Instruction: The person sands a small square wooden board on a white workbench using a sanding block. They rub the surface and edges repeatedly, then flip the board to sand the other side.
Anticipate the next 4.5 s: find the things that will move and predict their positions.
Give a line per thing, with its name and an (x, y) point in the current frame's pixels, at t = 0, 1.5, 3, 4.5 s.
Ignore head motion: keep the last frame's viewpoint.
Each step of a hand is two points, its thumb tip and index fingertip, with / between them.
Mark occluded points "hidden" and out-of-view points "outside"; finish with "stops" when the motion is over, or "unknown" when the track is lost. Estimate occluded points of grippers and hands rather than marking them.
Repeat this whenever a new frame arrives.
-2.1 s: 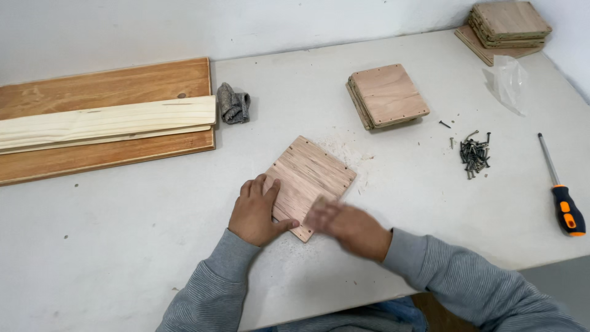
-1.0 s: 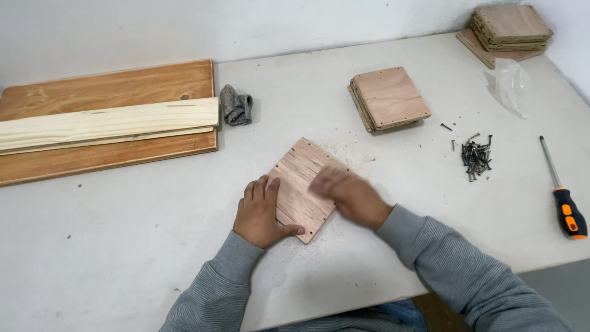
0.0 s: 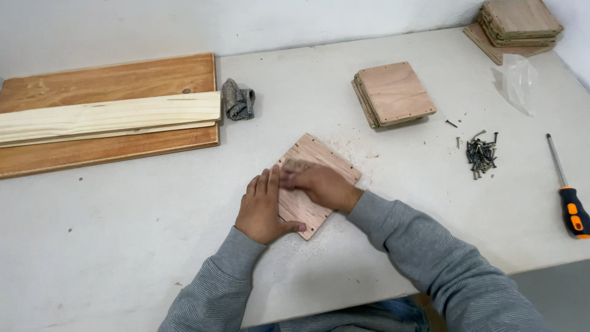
small brown sanding block: (293, 172) (361, 173) (343, 187) (325, 165)
right hand: (289, 185)/(280, 187) (360, 185)/(346, 178) (339, 202)/(328, 195) (319, 180)/(309, 174)

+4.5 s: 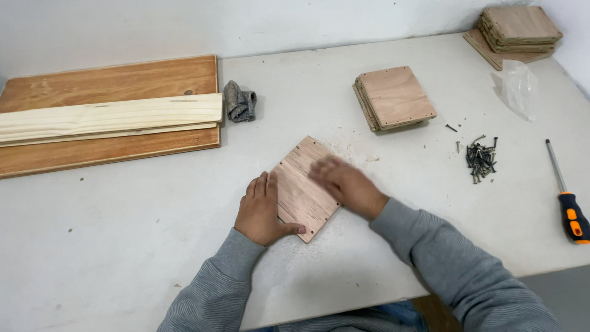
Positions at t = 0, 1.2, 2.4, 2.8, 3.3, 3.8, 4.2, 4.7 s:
small brown sanding block: (324, 168) (286, 180) (324, 163) (315, 200) (340, 188) (323, 225) (359, 181) (339, 204)
right hand: (319, 183)/(309, 176) (274, 195)/(265, 192) (318, 176)/(307, 167) (309, 214)/(295, 207) (336, 201)/(322, 195) (324, 246)/(309, 242) (351, 195)/(340, 186) (337, 221)/(321, 216)

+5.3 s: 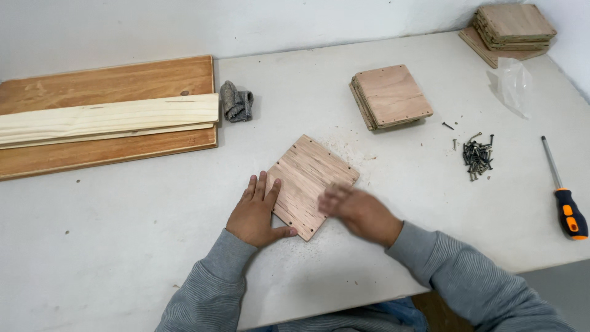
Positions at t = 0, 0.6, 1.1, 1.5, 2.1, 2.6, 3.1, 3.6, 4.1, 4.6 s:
small brown sanding block: (335, 197) (323, 182) (316, 174) (301, 174) (292, 160) (329, 171) (346, 169) (319, 219) (336, 195) (324, 186)
left hand: (298, 230)/(278, 182) (298, 230)/(278, 183) (302, 221)/(278, 183) (302, 225)/(275, 186) (302, 224)/(275, 185) (302, 225)/(271, 181) (300, 224)/(272, 182) (301, 223)/(273, 182) (300, 220)/(272, 183) (279, 199)/(272, 183)
right hand: (330, 212)/(317, 209) (320, 196)/(306, 194) (311, 188)/(299, 183) (298, 190)/(283, 185) (287, 173)/(275, 168) (326, 186)/(311, 178) (343, 183)/(329, 173) (320, 240)/(305, 235) (332, 211)/(321, 208) (323, 203)/(308, 196)

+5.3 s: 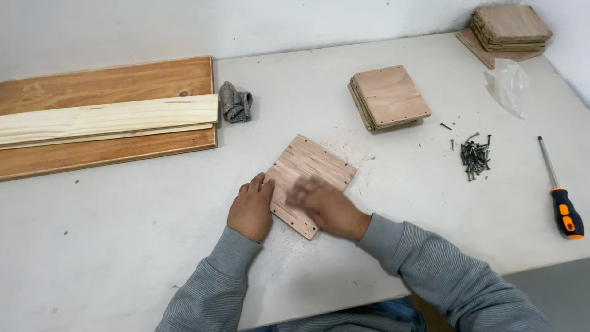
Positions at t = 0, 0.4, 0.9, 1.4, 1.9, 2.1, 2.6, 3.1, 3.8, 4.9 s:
small brown sanding block: (301, 190) (287, 209) (290, 176) (285, 168) (269, 197) (301, 157) (297, 196) (323, 194) (335, 201) (334, 185)
left hand: (262, 203)/(271, 183) (267, 210)/(272, 181) (254, 189)/(264, 175) (249, 190)/(262, 175) (250, 189)/(260, 173) (250, 190)/(263, 175) (254, 190)/(264, 179) (281, 199)/(265, 180) stops
right hand: (298, 207)/(286, 204) (287, 228)/(272, 227) (288, 190)/(273, 184) (287, 181)/(270, 177) (273, 213)/(253, 214) (302, 169)/(285, 162) (303, 206)/(279, 208) (326, 207)/(306, 206) (337, 213)/(320, 217) (336, 199)/(317, 195)

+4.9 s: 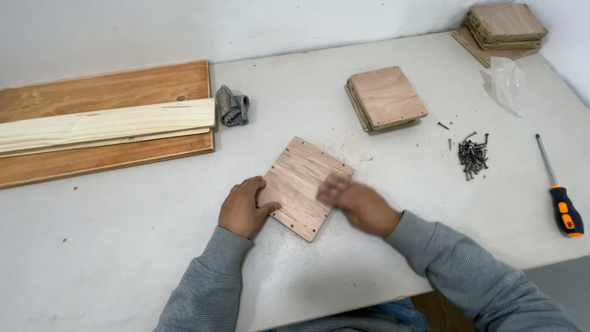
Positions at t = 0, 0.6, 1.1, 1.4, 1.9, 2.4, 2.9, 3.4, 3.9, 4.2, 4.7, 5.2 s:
small square plywood board with holes: (303, 188) (304, 190) (304, 190) (312, 197) (316, 198) (315, 198) (316, 199) (314, 199) (316, 198) (315, 198) (306, 194) (302, 191)
small brown sanding block: (332, 187) (318, 174) (303, 176) (297, 181) (313, 154) (300, 167) (302, 177) (316, 165) (330, 198) (345, 187) (338, 183) (333, 213)
left hand: (278, 202)/(262, 182) (277, 203)/(263, 182) (276, 203)/(266, 181) (283, 208)/(273, 185) (287, 211)/(275, 185) (288, 211)/(270, 177) (288, 211)/(271, 177) (287, 213)/(277, 180) (305, 236)/(288, 187) (311, 235)/(281, 188) (316, 234)/(272, 194) (311, 224)/(267, 203)
right hand: (335, 201)/(316, 198) (317, 189)/(301, 182) (306, 187)/(287, 184) (300, 193)/(281, 190) (308, 166)/(296, 158) (301, 177)/(284, 174) (303, 191)/(287, 188) (318, 177)/(302, 173) (334, 211)/(312, 209) (347, 201)/(329, 193) (341, 197)/(322, 190) (336, 231)/(316, 231)

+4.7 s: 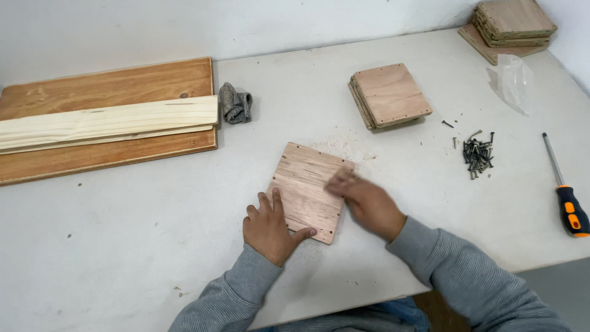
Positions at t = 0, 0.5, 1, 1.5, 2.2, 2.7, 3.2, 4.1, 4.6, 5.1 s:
small square plywood board with holes: (309, 192) (305, 188) (297, 188) stops
small brown sanding block: (340, 181) (336, 210) (353, 178) (321, 209) (326, 176) (318, 201) (346, 180) (344, 184) (327, 207) (343, 177)
left hand: (318, 232)/(275, 191) (313, 221)/(269, 201) (311, 219)/(292, 231) (295, 202)/(272, 176) (294, 207)/(265, 188) (295, 209)/(274, 193) (302, 225)/(266, 178) (305, 225)/(263, 182) stops
right hand: (343, 195)/(325, 188) (339, 229)/(319, 228) (355, 193)/(338, 182) (322, 226)/(306, 223) (329, 189)/(312, 182) (318, 217)/(301, 214) (346, 194)/(334, 183) (344, 198)/(330, 190) (328, 223)/(313, 218) (344, 192)/(329, 180)

